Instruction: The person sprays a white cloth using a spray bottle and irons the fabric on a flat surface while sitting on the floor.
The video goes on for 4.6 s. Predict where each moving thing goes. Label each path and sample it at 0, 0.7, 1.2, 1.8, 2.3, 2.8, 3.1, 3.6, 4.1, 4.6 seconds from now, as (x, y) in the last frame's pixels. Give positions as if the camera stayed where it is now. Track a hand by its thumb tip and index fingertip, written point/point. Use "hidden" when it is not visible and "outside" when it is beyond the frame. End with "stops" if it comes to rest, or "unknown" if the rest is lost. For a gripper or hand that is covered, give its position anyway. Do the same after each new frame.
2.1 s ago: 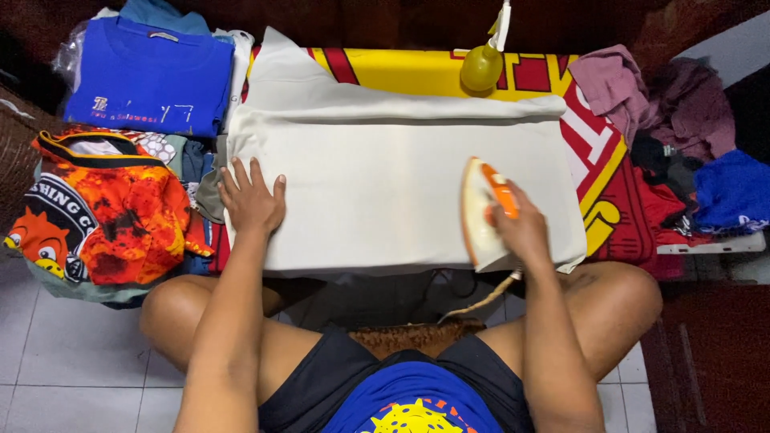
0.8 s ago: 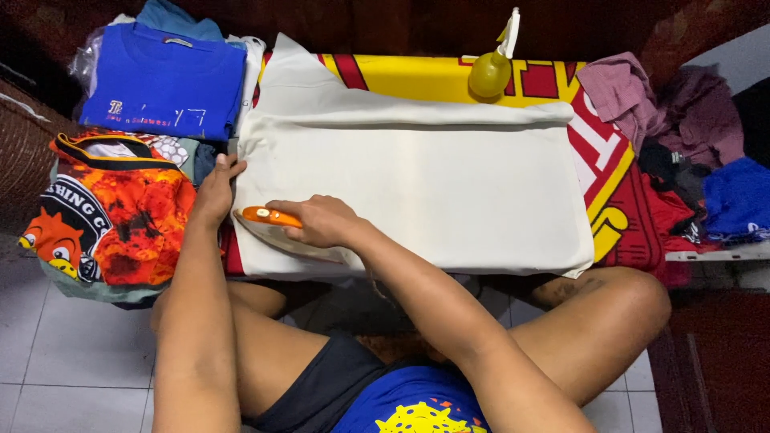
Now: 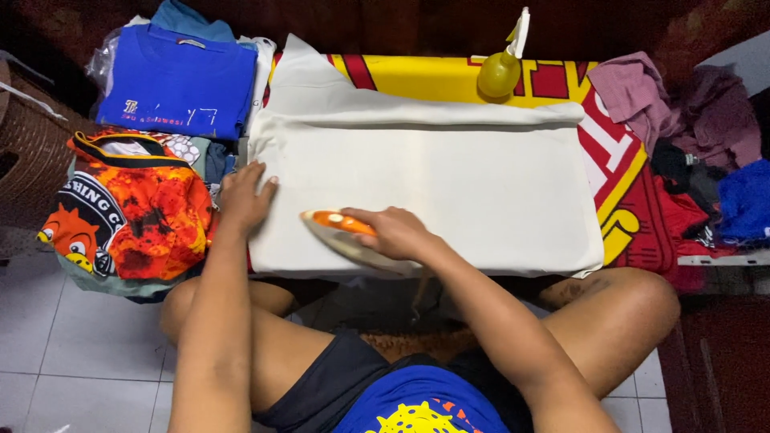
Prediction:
orange and white clothes iron: (353, 238) (588, 221) (505, 196) (457, 183) (552, 187) (579, 198) (578, 179) (570, 239) (409, 228) (553, 214)
left hand: (275, 180)/(264, 168) (297, 192)/(271, 171) (337, 195)/(317, 173) stops
right hand: (356, 239)/(343, 213) (607, 207)/(626, 192) (502, 183)/(516, 159) (462, 172)/(471, 147) (568, 169)/(572, 153) (597, 180)/(609, 165) (595, 156)/(611, 144) (590, 226)/(606, 212) (407, 231)/(402, 198) (566, 203)/(581, 185)

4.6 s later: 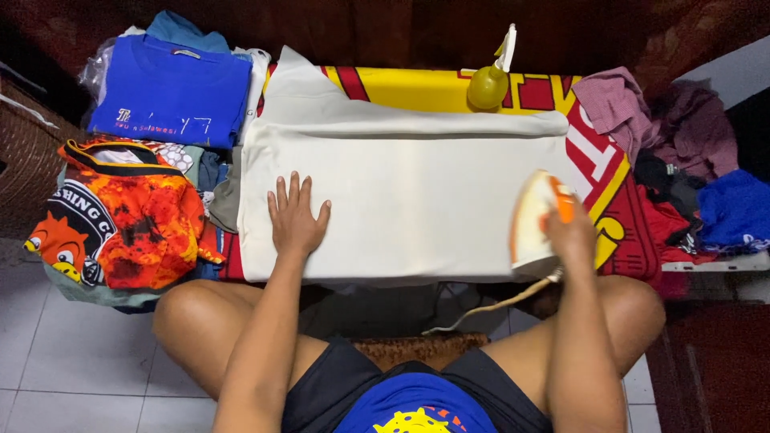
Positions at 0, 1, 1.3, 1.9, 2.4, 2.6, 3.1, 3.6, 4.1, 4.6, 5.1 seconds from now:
orange and white clothes iron: (540, 223) (398, 219) (446, 211) (530, 207) (385, 215) (391, 215) (558, 202) (467, 219) (398, 234) (569, 226) (465, 224)
right hand: (552, 212)/(566, 194) (395, 210)/(399, 185) (448, 198)/(455, 179) (535, 191)/(548, 177) (377, 202)/(379, 179) (384, 201)/(386, 176) (572, 182)/(585, 168) (472, 206)/(481, 183) (394, 230)/(395, 202) (586, 211)/(596, 196) (468, 212)/(476, 188)

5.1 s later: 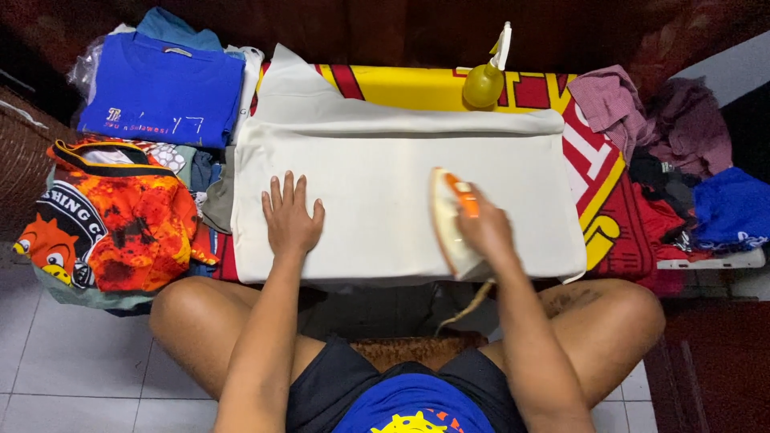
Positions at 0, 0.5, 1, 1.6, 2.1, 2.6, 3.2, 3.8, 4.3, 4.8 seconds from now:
orange and white clothes iron: (458, 221) (386, 216) (531, 209) (520, 219) (460, 223) (412, 235) (535, 239) (373, 235) (518, 193) (520, 236)
right hand: (461, 209)/(469, 186) (382, 205)/(388, 182) (544, 188)/(559, 174) (530, 203)/(543, 188) (459, 214)/(468, 188) (406, 233)/(411, 204) (548, 221)/(565, 209) (365, 229)/(369, 201) (529, 174)/(543, 160) (528, 226)/(541, 202)

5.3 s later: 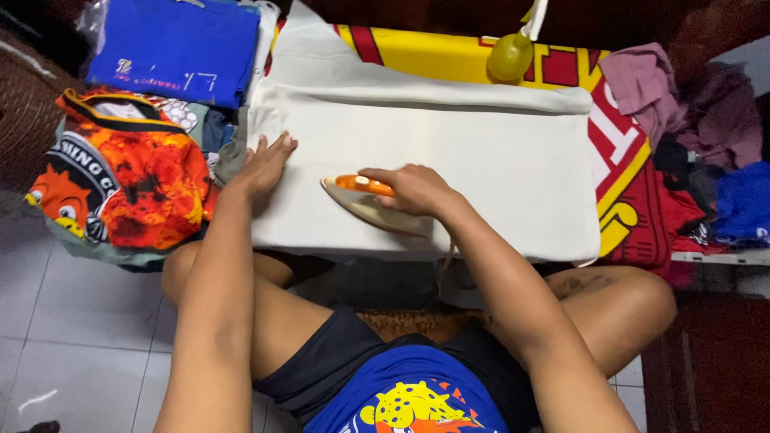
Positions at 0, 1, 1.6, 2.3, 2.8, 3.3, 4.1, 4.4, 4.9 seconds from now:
orange and white clothes iron: (377, 202) (300, 213) (352, 205) (569, 204) (471, 178) (410, 166) (574, 227) (531, 214) (489, 215)
left hand: (289, 135)/(297, 142) (280, 105)/(292, 142) (292, 133)/(288, 141) (302, 150)/(291, 139) (316, 163)/(291, 140) (316, 165)/(292, 141) (310, 166)/(291, 141) stops
right hand: (379, 200)/(363, 174) (282, 214)/(279, 198) (336, 206)/(333, 183) (586, 180)/(604, 178) (462, 159)/(475, 147) (405, 138)/(414, 130) (583, 207)/(601, 211) (534, 199)/(546, 193) (493, 196)/(501, 183)

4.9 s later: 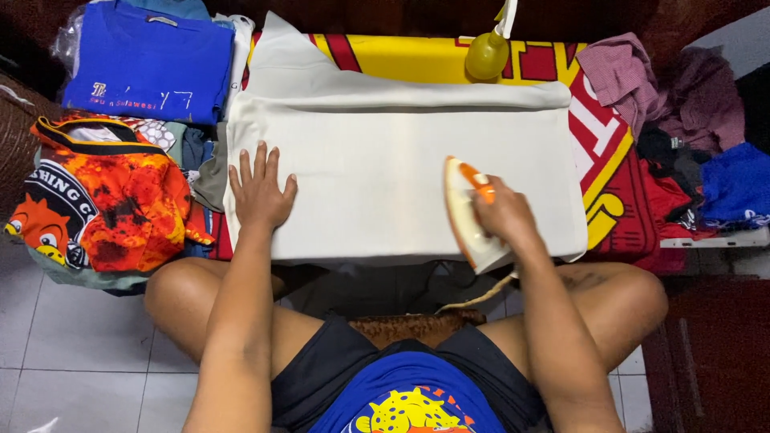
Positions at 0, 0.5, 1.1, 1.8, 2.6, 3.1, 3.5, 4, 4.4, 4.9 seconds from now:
orange and white clothes iron: (474, 213) (568, 209) (566, 178) (559, 226) (370, 207) (555, 162) (571, 214) (429, 210) (316, 234) (287, 233)
left hand: (293, 177)/(275, 152) (292, 177)/(274, 150) (293, 175)/(275, 148) (295, 176)/(276, 151) (293, 171)/(279, 152) (295, 172)/(278, 149) (295, 171)/(278, 149) (296, 166)/(277, 151) (262, 144)/(274, 151) (262, 124)/(276, 154)
right hand: (476, 194)/(484, 181) (587, 186)/(614, 176) (581, 176)/(599, 151) (573, 233)/(599, 207) (375, 216)/(377, 183) (572, 155)/(587, 135) (592, 210)/(614, 191) (427, 210)/(440, 185) (322, 238)/(308, 209) (294, 236)/(270, 212)

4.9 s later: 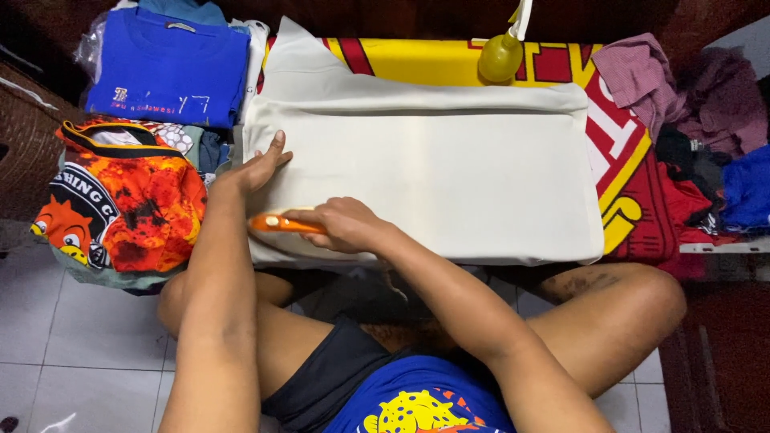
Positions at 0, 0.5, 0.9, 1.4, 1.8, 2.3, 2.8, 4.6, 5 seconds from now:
orange and white clothes iron: (302, 235) (306, 247) (291, 240) (385, 219) (568, 198) (576, 191) (671, 127) (687, 153) (687, 153)
left hand: (279, 127)/(291, 156) (269, 126)/(288, 155) (267, 118)/(289, 153) (290, 145)/(280, 143) (298, 161)/(289, 154) (312, 175)/(291, 152) (312, 173)/(290, 152) unknown
right hand: (309, 238)/(285, 213) (320, 249)/(295, 230) (294, 241)/(271, 218) (392, 228)/(395, 199) (586, 194)/(602, 171) (584, 168)/(611, 165) (669, 152)/(715, 151) (498, 172)/(509, 174) (501, 176)/(512, 177)

